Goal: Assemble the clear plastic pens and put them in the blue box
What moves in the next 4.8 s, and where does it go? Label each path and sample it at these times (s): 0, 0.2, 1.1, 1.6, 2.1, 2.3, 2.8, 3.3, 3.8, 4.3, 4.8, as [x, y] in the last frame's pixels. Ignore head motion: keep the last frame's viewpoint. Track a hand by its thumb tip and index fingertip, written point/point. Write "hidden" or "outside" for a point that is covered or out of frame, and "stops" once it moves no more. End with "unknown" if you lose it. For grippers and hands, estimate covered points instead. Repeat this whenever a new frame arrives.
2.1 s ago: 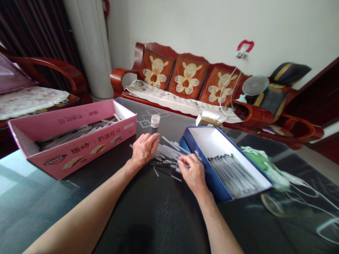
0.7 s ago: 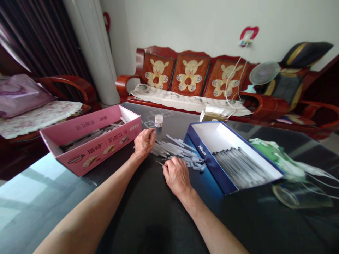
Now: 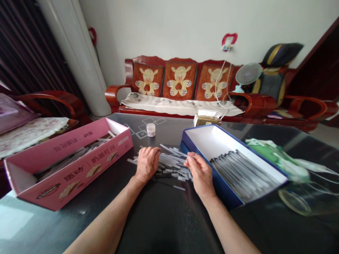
clear plastic pen barrel: hidden hidden [173, 158] [162, 154] hidden hidden hidden [167, 154] [167, 155] [167, 155] [155, 151]
left hand: [158, 153]/[160, 150] [159, 153]/[161, 151] [170, 163]/[173, 156] [160, 156]/[163, 149] [159, 155]/[161, 148] [161, 156]/[163, 150] [163, 158]/[164, 152] [164, 159]/[166, 153] [165, 159]/[167, 155] [164, 159]/[168, 156] [156, 153]/[159, 150]
right hand: [189, 158]/[188, 154] [192, 156]/[190, 154] [190, 156]/[193, 153] [171, 170]/[168, 167] [180, 168]/[174, 166] [191, 165]/[184, 163] [182, 181]/[180, 182] [176, 152]/[177, 150] [172, 154]/[172, 150] [172, 154]/[172, 151] [178, 161]/[173, 158]

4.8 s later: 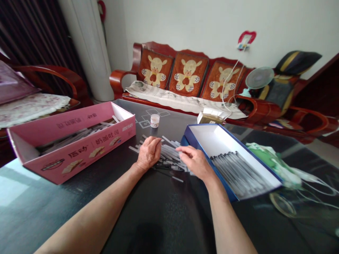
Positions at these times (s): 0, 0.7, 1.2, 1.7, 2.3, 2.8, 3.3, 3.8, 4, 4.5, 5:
clear plastic pen barrel: [159, 142] hidden hidden [168, 145] [172, 147] stops
left hand: [160, 143]/[163, 141] [161, 143]/[163, 140] [162, 145]/[165, 142] [167, 149]/[171, 145] [170, 153]/[174, 149] stops
right hand: [181, 154]/[177, 150] [173, 167]/[171, 167] [172, 166]/[171, 168] [180, 154]/[178, 154] [179, 152]/[178, 152] [178, 152]/[177, 153] [180, 148]/[177, 154] [180, 149]/[177, 156] [178, 151]/[176, 152] [178, 149]/[176, 155] [177, 148]/[176, 157]

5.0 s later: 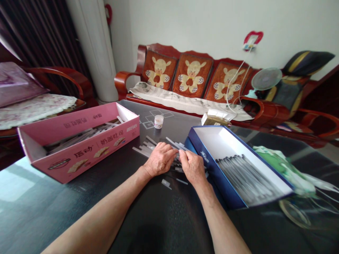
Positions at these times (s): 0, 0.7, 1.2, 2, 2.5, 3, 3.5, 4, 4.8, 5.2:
clear plastic pen barrel: [178, 150] [178, 148] [152, 136] [157, 137] [157, 137] [171, 144] [175, 148] [176, 150] [179, 146] [182, 152]
clear plastic pen cap: [166, 183] [166, 183] [166, 184] hidden hidden [182, 150] [182, 148] [182, 147] [188, 148] hidden
left hand: [176, 156]/[178, 153] [175, 152]/[175, 147] [156, 136]/[157, 132] [158, 140]/[159, 136] [157, 139]/[158, 135] [169, 149]/[172, 141] [174, 155]/[179, 147] [173, 153]/[174, 156] [169, 149]/[173, 144] [172, 154]/[178, 148]
right hand: [182, 150]/[180, 159] [186, 148]/[185, 156] [166, 175]/[164, 177] [168, 164]/[164, 163] [161, 165]/[159, 165] [184, 148]/[184, 144] [185, 147]/[185, 144] [182, 148]/[181, 143] [186, 148]/[185, 144] [186, 154]/[183, 152]

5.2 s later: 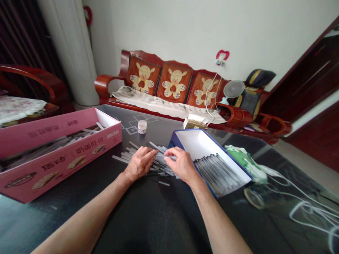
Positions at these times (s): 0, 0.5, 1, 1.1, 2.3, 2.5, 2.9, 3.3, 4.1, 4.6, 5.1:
clear plastic pen barrel: [163, 155] [213, 163] hidden hidden hidden hidden hidden hidden hidden hidden hidden
clear plastic pen barrel: hidden hidden hidden hidden [145, 154] [148, 147] [136, 141] [141, 151] [144, 150] [141, 151] [144, 152]
black ink refill: hidden hidden hidden hidden hidden hidden hidden hidden [157, 199] [165, 202] [174, 199]
left hand: [154, 157]/[159, 151] [144, 149]/[146, 139] [132, 142]/[134, 137] [129, 141]/[130, 136] [126, 139]/[127, 137] [137, 139]/[139, 144] [138, 138]/[141, 136] [143, 151]/[146, 148] [145, 154]/[147, 149] [143, 153]/[144, 148] [145, 154]/[147, 150]
right hand: [167, 157]/[164, 155] [215, 164]/[214, 164] [196, 162]/[194, 162] [183, 162]/[181, 163] [154, 159]/[154, 161] [157, 156]/[157, 157] [160, 164]/[158, 164] [163, 183]/[161, 184] [168, 175]/[164, 171] [185, 166]/[179, 165] [180, 167]/[176, 178]

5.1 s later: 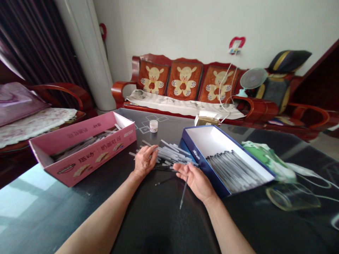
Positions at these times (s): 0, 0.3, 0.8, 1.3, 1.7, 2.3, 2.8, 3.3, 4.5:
clear plastic pen barrel: [155, 149] [164, 155] [168, 159] [174, 160] hidden hidden hidden hidden [168, 155]
black ink refill: [184, 192] [179, 164] [180, 160] [180, 160] hidden hidden hidden hidden hidden
left hand: [156, 151]/[158, 147] [165, 158]/[167, 154] [168, 161]/[172, 156] [170, 164]/[177, 157] [157, 151]/[160, 141] [155, 150]/[158, 143] [155, 150]/[159, 143] [155, 151]/[159, 143] [165, 157]/[168, 152]
right hand: [190, 162]/[186, 172] [199, 156]/[193, 156] [198, 157]/[193, 157] [189, 159]/[189, 160] [184, 168]/[180, 167] [167, 168]/[164, 168] [167, 166]/[166, 167] [166, 169]/[165, 168] [173, 157]/[172, 154]

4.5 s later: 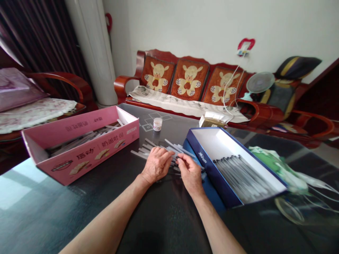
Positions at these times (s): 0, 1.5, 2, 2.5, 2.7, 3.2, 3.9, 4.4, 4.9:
clear plastic pen barrel: [174, 157] [176, 159] [176, 160] [176, 161] [175, 161] [175, 159] [153, 142] [163, 147] [166, 149]
left hand: [171, 158]/[174, 153] [174, 161]/[176, 159] [174, 162]/[176, 160] [175, 163]/[177, 161] [174, 163]/[177, 161] [175, 162]/[178, 160] [155, 141]/[158, 139] [160, 150]/[164, 148] [165, 152]/[167, 150]
right hand: [179, 159]/[178, 155] [180, 160]/[179, 158] [179, 161]/[178, 161] [181, 160]/[179, 167] [180, 161]/[178, 163] [179, 156]/[177, 167] [178, 159]/[174, 161] [177, 169]/[177, 170] [177, 163]/[176, 163]

